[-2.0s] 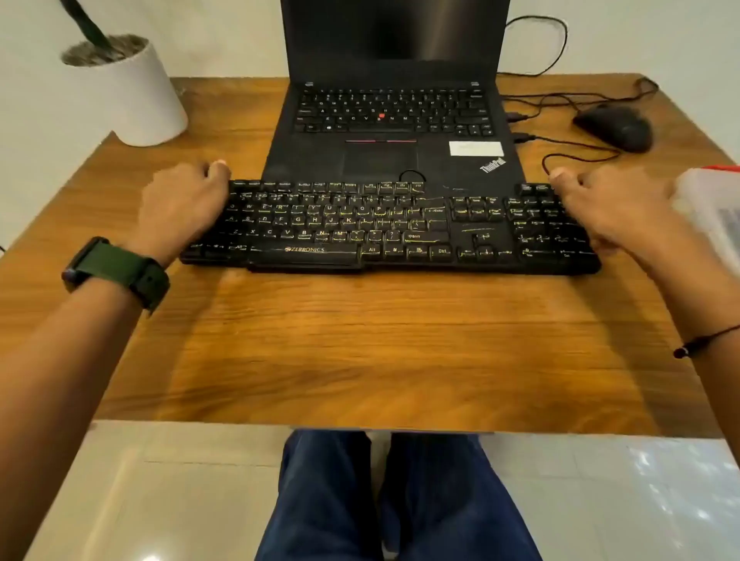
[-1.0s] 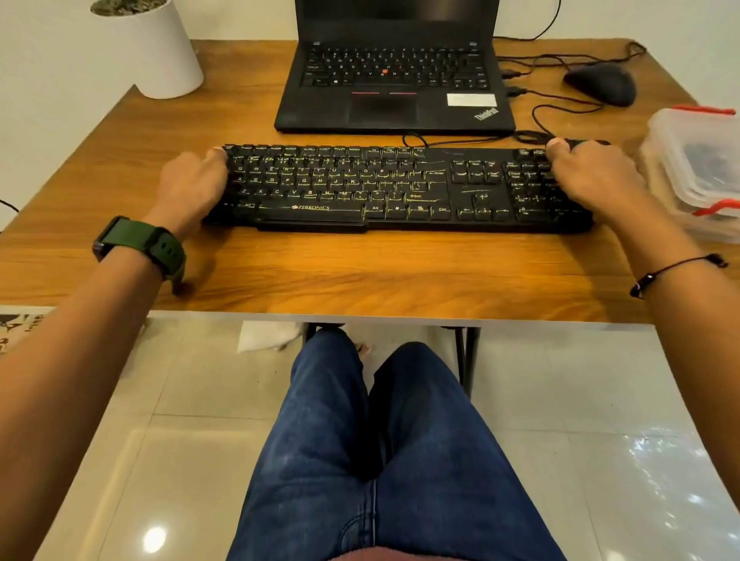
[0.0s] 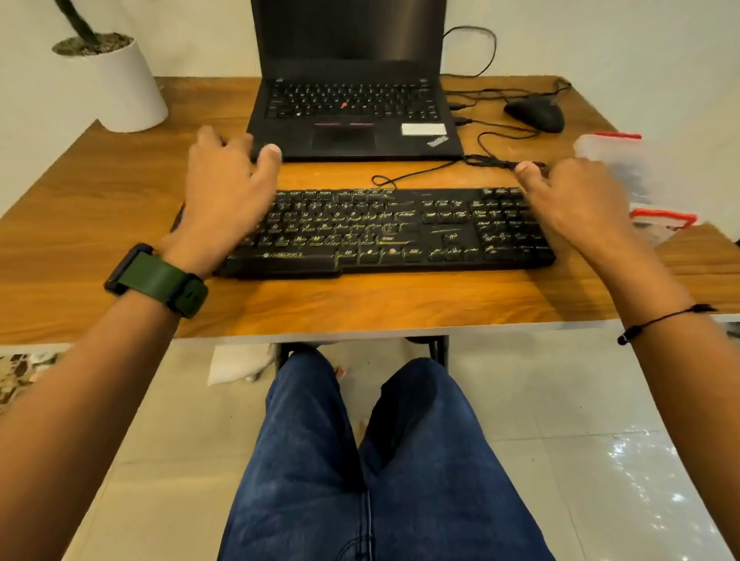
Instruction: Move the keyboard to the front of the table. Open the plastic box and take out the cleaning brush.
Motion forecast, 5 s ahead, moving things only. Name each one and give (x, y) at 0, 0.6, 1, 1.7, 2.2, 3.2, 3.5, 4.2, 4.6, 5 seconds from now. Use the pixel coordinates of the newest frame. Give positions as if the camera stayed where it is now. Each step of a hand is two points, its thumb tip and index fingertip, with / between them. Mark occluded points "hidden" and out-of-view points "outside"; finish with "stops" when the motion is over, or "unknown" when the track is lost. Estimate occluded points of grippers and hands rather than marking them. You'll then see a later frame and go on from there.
clear plastic box lid: (634, 176) (634, 176) (634, 176) (634, 176) (634, 176) (626, 179) (635, 173) (622, 177) (694, 144) outside
left hand: (271, 138)/(252, 139) (610, 150)/(593, 130) (630, 131)/(617, 139) (646, 154)/(617, 154) (647, 153)/(622, 152) (595, 145)/(595, 150) (593, 127)/(590, 138) (581, 137)/(584, 141) (590, 135)/(585, 143) (583, 153)/(588, 147)
right hand: (519, 156)/(541, 192) (660, 147)/(694, 141) (631, 204)/(632, 182) (640, 238)/(652, 212) (642, 271)/(634, 262) (628, 238)/(633, 204) (625, 195)/(627, 191) (560, 173)/(624, 153) (636, 122)/(647, 143) outside/(716, 158)

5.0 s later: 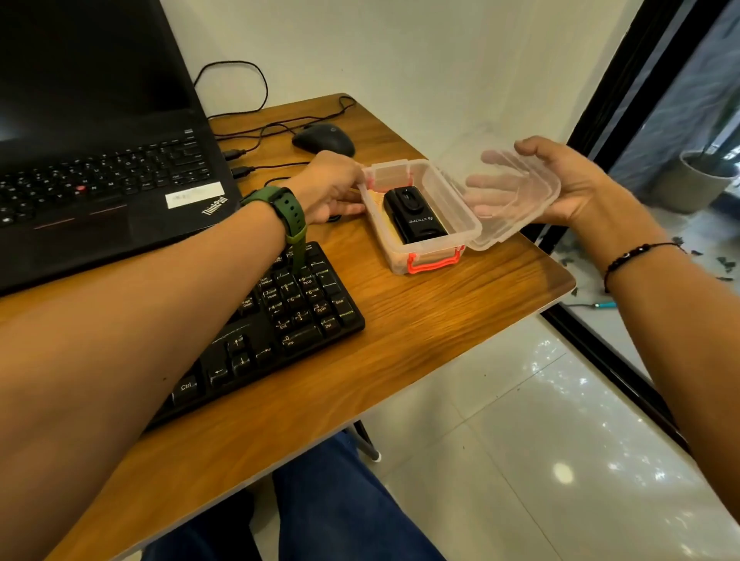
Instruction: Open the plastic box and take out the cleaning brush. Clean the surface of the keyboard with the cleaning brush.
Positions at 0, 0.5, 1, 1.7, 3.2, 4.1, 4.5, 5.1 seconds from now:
clear plastic box lid: (499, 187) (489, 216) (481, 227) stops
black retractable cleaning brush: (414, 215) (414, 215) (414, 215) (414, 215) (103, 217) outside outside outside
left hand: (366, 182)/(372, 173) (367, 187)/(368, 175) (356, 188)/(362, 178) (353, 167)/(354, 164) (81, 180)/(111, 148) outside outside outside
right hand: (505, 149)/(477, 161) (498, 191)/(490, 195) (493, 209)/(492, 205) (397, 166)/(398, 166) (111, 231)/(134, 151) outside outside outside

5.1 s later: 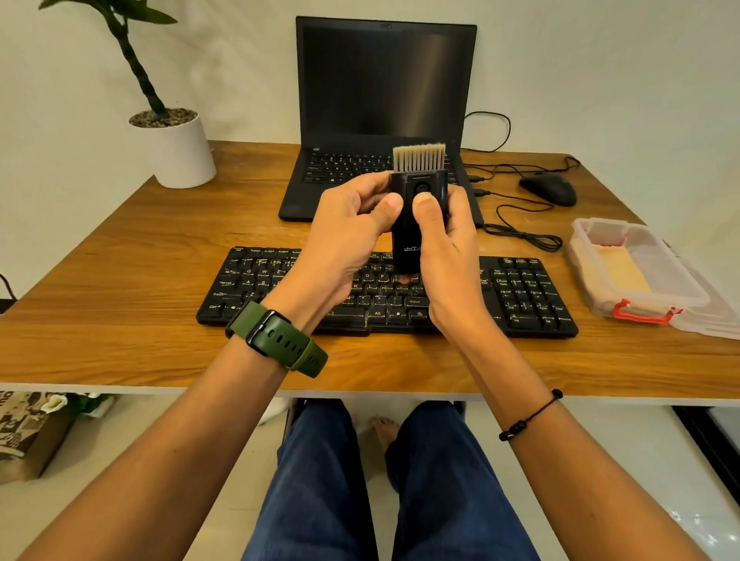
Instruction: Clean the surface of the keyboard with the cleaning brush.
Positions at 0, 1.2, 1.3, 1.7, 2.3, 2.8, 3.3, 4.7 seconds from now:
black retractable cleaning brush: (419, 220) (299, 229) (286, 223) (224, 203) (240, 206) (247, 208) (244, 210) (267, 202)
left hand: (396, 199)/(408, 168) (278, 249)/(273, 236) (243, 261)/(218, 236) (259, 301)/(208, 260) (265, 309)/(214, 262) stops
right hand: (419, 190)/(417, 189) (305, 225)/(316, 210) (293, 225)/(301, 203) (223, 206)/(205, 155) (238, 201)/(211, 154) (244, 205)/(215, 163) (245, 207)/(214, 165) (271, 200)/(244, 151)

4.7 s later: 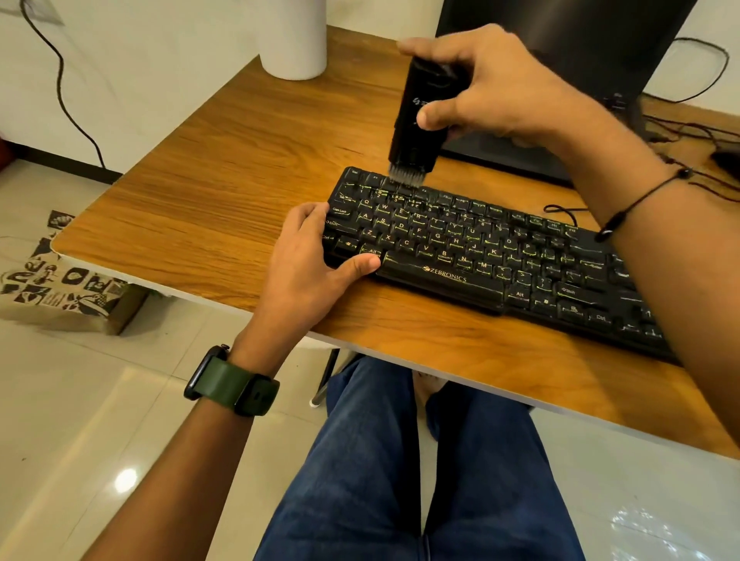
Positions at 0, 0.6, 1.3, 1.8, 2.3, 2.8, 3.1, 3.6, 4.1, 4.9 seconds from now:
black retractable cleaning brush: (421, 119) (426, 130) (463, 141) (466, 144) (463, 142) (484, 130) (525, 162) (507, 154) (540, 157) (643, 185)
right hand: (422, 117)/(403, 39) (425, 125)/(407, 42) (459, 141)/(441, 63) (464, 142)/(442, 66) (461, 143)/(437, 63) (485, 132)/(463, 49) (528, 158)/(506, 84) (506, 153)/(486, 78) (543, 157)/(528, 79) (646, 182)/(625, 105)

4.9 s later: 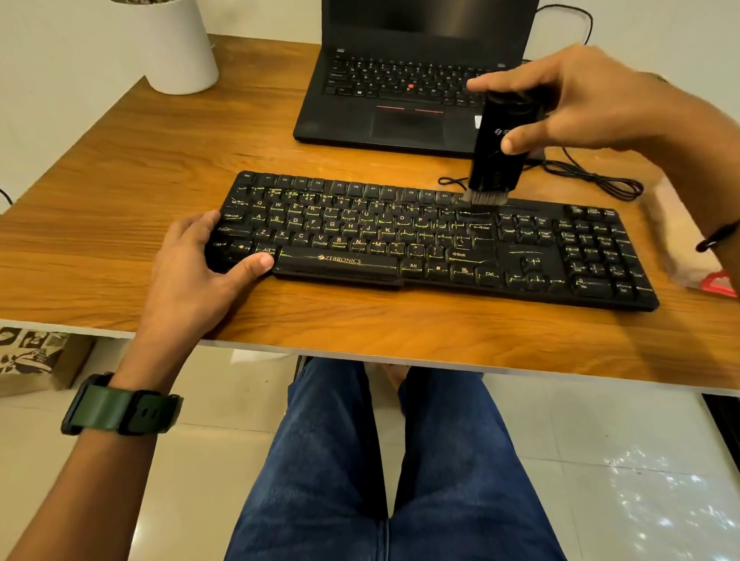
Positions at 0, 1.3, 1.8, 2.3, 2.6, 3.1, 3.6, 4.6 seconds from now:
black retractable cleaning brush: (503, 145) (476, 135) (397, 127) (375, 136) (313, 128) (247, 120) (223, 130) (275, 119)
right hand: (504, 141)/(470, 73) (482, 135)/(446, 63) (402, 127)/(368, 56) (371, 132)/(335, 72) (306, 123)/(277, 57) (238, 121)/(209, 49) (217, 130)/(185, 52) (267, 114)/(229, 44)

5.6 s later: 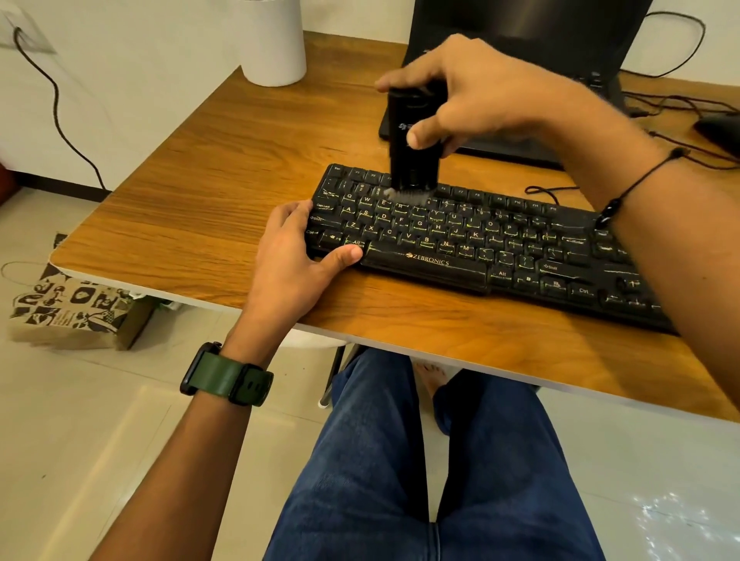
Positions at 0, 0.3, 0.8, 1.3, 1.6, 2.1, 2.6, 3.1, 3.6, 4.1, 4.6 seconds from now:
black retractable cleaning brush: (415, 141) (379, 126) (435, 124) (480, 147) (454, 147) (432, 132) (490, 135) (532, 159) (547, 168) (528, 158) (621, 179)
right hand: (411, 138)/(378, 76) (379, 124)/(353, 49) (433, 122)/(408, 47) (479, 142)/(451, 75) (452, 146)/(426, 75) (435, 130)/(411, 54) (495, 130)/(473, 49) (534, 157)/(510, 84) (548, 166)/(527, 95) (533, 157)/(513, 79) (625, 177)/(602, 100)

